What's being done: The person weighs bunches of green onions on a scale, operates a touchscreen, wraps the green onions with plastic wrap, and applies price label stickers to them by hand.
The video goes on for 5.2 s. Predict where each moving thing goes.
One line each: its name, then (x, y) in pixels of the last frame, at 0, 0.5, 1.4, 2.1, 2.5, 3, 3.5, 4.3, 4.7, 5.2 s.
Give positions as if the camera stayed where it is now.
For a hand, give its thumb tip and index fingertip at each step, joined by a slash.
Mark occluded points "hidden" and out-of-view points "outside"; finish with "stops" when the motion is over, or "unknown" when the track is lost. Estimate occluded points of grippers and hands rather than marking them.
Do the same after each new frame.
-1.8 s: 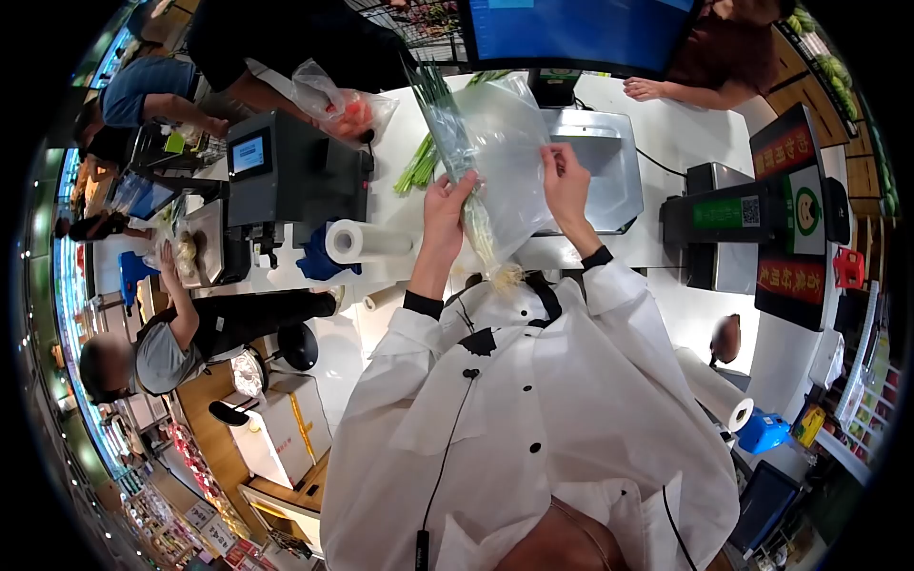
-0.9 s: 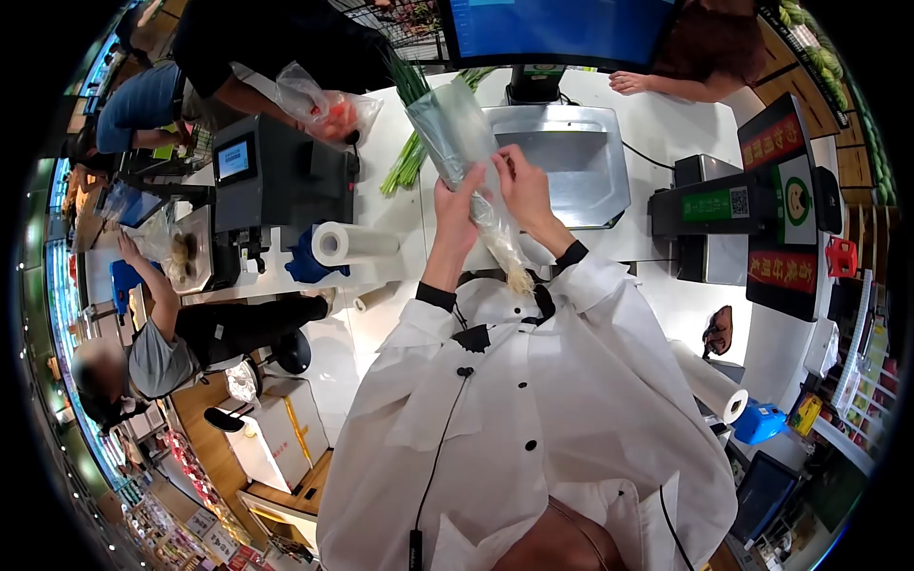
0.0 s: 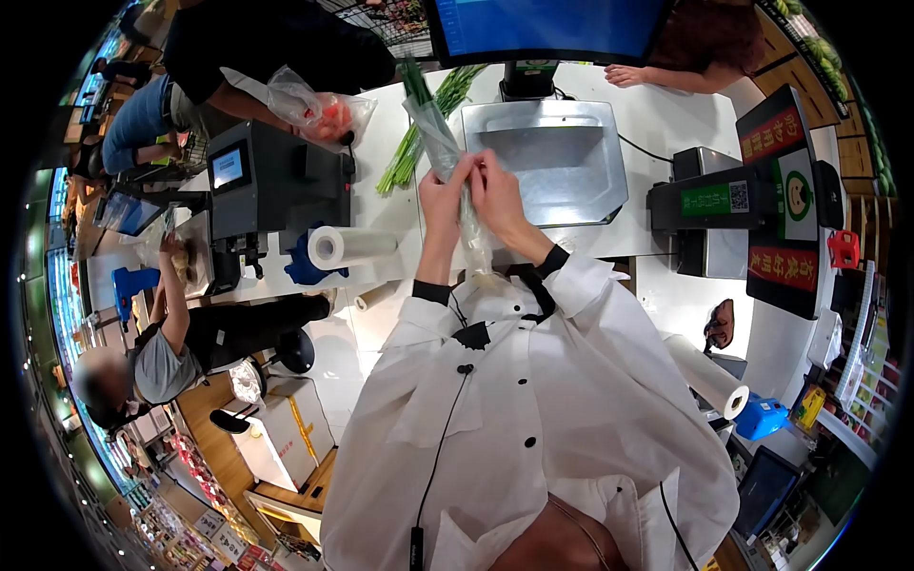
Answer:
bunch of green onions with white roots: (448, 166) (493, 173) (524, 164) (524, 164) (524, 164) (524, 164) (524, 164) (524, 170) (533, 170) (537, 174)
clear plastic wrapping sheet: (450, 167) (500, 174) (538, 166) (538, 166) (538, 166) (538, 166) (538, 166) (538, 170) (545, 169) (555, 171)
white price label sticker: hidden hidden hidden hidden hidden (617, 225) (616, 215) (578, 132) (593, 128) (615, 125)
left hand: (464, 159)/(456, 156) (496, 164)/(500, 163) (457, 224)/(466, 232) (449, 231)/(460, 241) (454, 227)/(463, 237) (490, 203)/(494, 217) (503, 203)/(504, 212) (525, 172)/(524, 166) (532, 160)/(528, 153) (552, 170)/(543, 154)
right hand: (468, 166)/(475, 164) (523, 190)/(532, 172) (602, 222)/(602, 213) (470, 51)/(478, 30) (608, 193)/(612, 187) (613, 233)/(621, 222) (613, 223)/(619, 222) (582, 169)/(586, 139) (584, 150)/(597, 119) (601, 153)/(616, 121)

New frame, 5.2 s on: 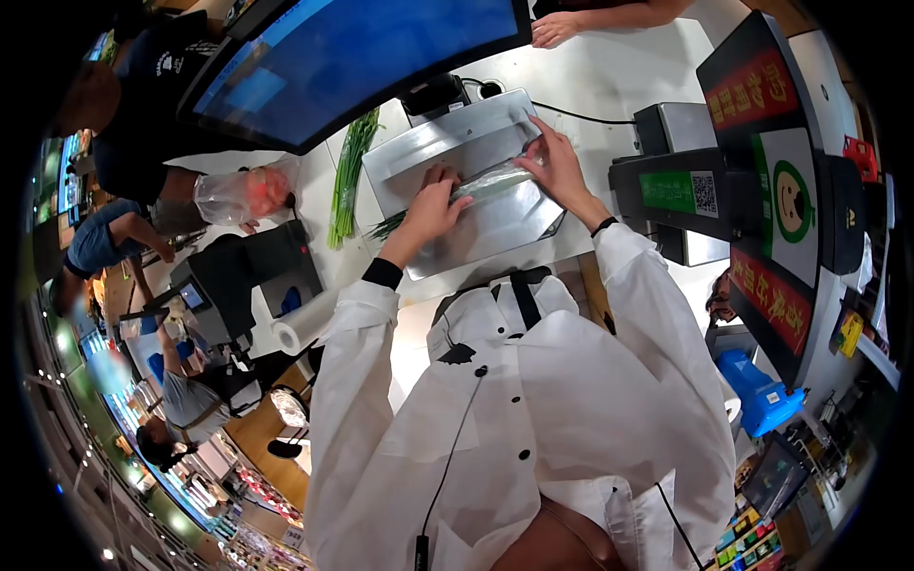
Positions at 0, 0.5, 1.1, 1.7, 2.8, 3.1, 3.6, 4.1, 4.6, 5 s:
bunch of green onions with white roots: (470, 191) (478, 198) (459, 219) (459, 233) (606, 145) (597, 104) hidden hidden hidden hidden
clear plastic wrapping sheet: (487, 184) (494, 189) (470, 216) (469, 234) (606, 146) (597, 104) hidden hidden hidden hidden
white price label sticker: (530, 121) (523, 130) (482, 217) (477, 238) (609, 167) hidden hidden hidden hidden hidden
thick bunch of green stalks with buds: (348, 174) (348, 174) (348, 174) (348, 174) (348, 174) (348, 174) (348, 174) (355, 172) (335, 221) (329, 236)
left hand: (469, 199)/(459, 180) (487, 200)/(480, 209) (467, 226)/(470, 219) (474, 262)/(449, 247) (443, 275)/(434, 251) (423, 298)/(417, 284) (357, 220)/(342, 219) (363, 196)/(348, 192) (346, 255)/(356, 238) (359, 281)/(372, 255)
right hand: (520, 162)/(528, 118) (521, 160)/(526, 127) (484, 222)/(490, 207) (469, 249)/(480, 222) (592, 183)/(597, 181) (577, 138)/(583, 138) (585, 158)/(592, 142) (571, 273)/(574, 260) (435, 273)/(431, 262) (370, 288)/(372, 256)

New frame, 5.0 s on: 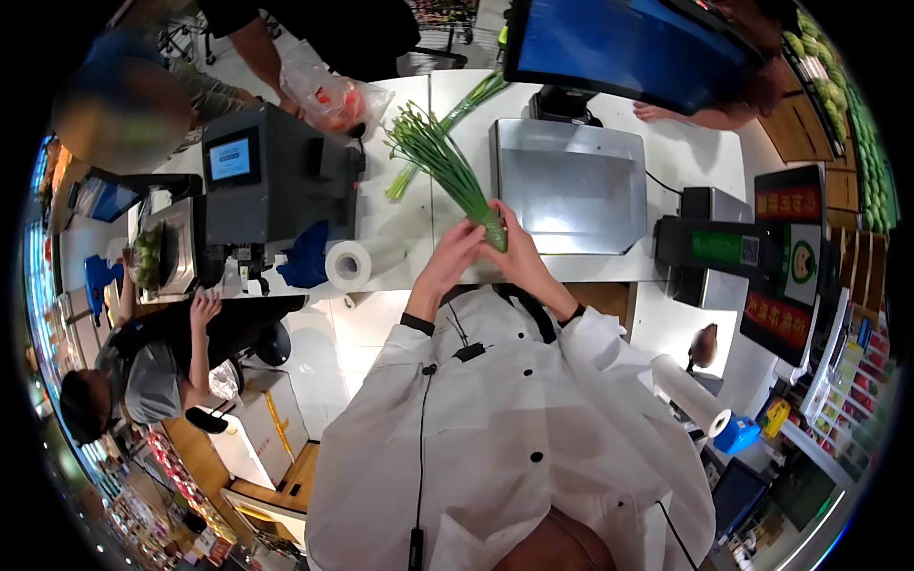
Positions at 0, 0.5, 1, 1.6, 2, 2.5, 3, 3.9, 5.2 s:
thick bunch of green stalks with buds: (450, 171) (553, 164) (558, 175) stops
roll of clear plastic bags: (364, 260) (364, 260) (364, 260) (364, 260) (364, 260) (364, 260) (362, 256) (359, 250) (433, 282)
left hand: (482, 228)/(492, 209) (499, 275)/(509, 269) (529, 265)/(534, 263) (608, 252)/(609, 237) (609, 91)/(603, 71) (624, 107)/(617, 93) (650, 351)/(657, 344) (380, 237)/(333, 241) (385, 251)/(438, 229)
right hand: (484, 240)/(495, 210) (595, 206)/(604, 184) (612, 346)/(619, 340) (603, 352)/(600, 350) (607, 358)/(603, 357) (601, 367)/(598, 366) (675, 392)/(684, 411) (579, 295)/(575, 288) (611, 181)/(602, 196)

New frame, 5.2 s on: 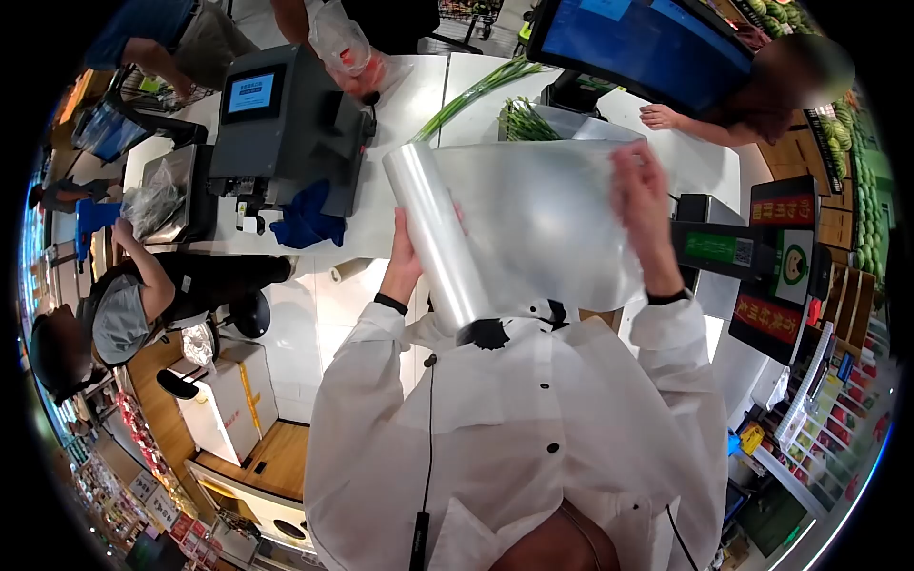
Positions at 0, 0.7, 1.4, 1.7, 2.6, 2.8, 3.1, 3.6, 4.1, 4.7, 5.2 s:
thick bunch of green stalks with buds: (543, 143) (543, 143) (543, 143) (543, 143) (543, 143) (543, 143) (543, 143) (543, 143) (543, 143) (543, 143) (564, 169)
roll of clear plastic bags: (436, 236) (430, 225) (372, 179) (394, 204) stops
clear plastic wrapping sheet: (550, 226) (591, 220) (708, 289) (702, 266) (600, 248) (675, 249) (656, 194) (595, 169) (603, 162) (599, 172) (603, 162)
left hand: (390, 205)/(443, 193) (401, 211)/(448, 200) (400, 201)/(371, 181) (413, 209)/(386, 195) (596, 227)/(572, 205) (670, 237)/(656, 211) (616, 237)/(617, 213) (558, 147)/(547, 151) (570, 122)/(568, 136) (556, 123)/(545, 129) (560, 122)/(552, 124)
right hand: (623, 147)/(612, 163) (716, 194)/(704, 193) (771, 307)/(763, 299) (715, 292)/(708, 305) (559, 271)/(547, 263) (660, 289)/(649, 275) (696, 133)/(689, 133) (650, 112)/(651, 116) (602, 202)/(618, 176) (639, 206)/(634, 212) (635, 206)/(639, 209)

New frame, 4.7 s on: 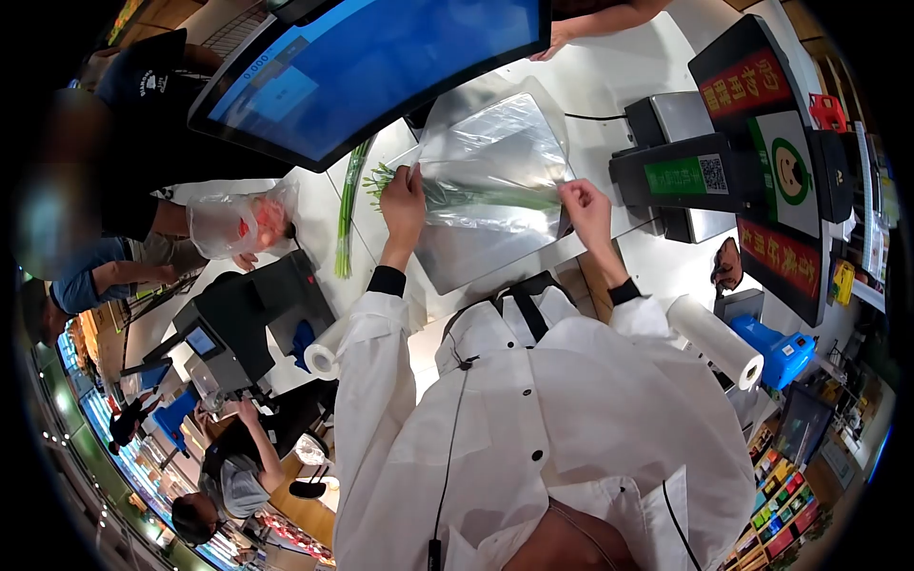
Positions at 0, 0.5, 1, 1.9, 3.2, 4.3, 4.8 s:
thick bunch of green stalks with buds: (470, 194) (466, 194) (472, 193) (468, 199) (459, 229) (435, 188) (444, 217)
clear plastic wrapping sheet: (493, 183) (488, 173) (493, 159) (488, 169) (497, 227) (498, 223) (493, 241)
left hand: (418, 168)/(415, 180) (419, 167)/(415, 172) (470, 208)/(469, 175) (454, 207)/(463, 188) (453, 241)/(448, 229) (444, 217)/(428, 220) (466, 247)/(461, 238)
right hand: (560, 187)/(562, 193) (553, 193)/(562, 191) (551, 190)/(566, 178) (511, 217)/(512, 196) (550, 221)/(536, 187) (581, 252)/(579, 250) (530, 199)/(509, 177)

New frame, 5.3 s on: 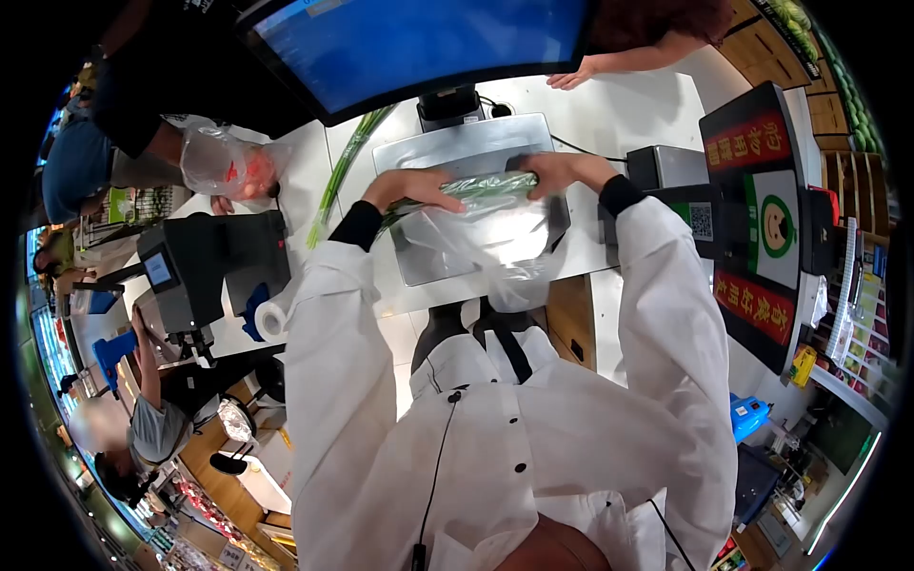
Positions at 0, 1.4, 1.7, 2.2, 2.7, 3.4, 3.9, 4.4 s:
thick bunch of green stalks with buds: (451, 191) (454, 217) (461, 227) (457, 217) (464, 235) (470, 236) (462, 201) (468, 209)
clear plastic wrapping sheet: (486, 228) (487, 232) (481, 231) (479, 231) (481, 240) (483, 241) (492, 196) (499, 199)
left hand: (461, 205)/(449, 196) (448, 231)/(455, 199) (463, 241)/(467, 216) (452, 227)/(460, 206) (463, 247)/(479, 218) (470, 238)/(476, 221) (465, 218)/(454, 206) (469, 224)/(454, 215)
right hand: (530, 196)/(517, 175) (496, 215)/(491, 191) (497, 227)/(493, 204) (497, 220)/(491, 202) (501, 230)/(491, 208) (505, 240)/(497, 217) (536, 225)/(534, 222) (507, 222)/(496, 218)

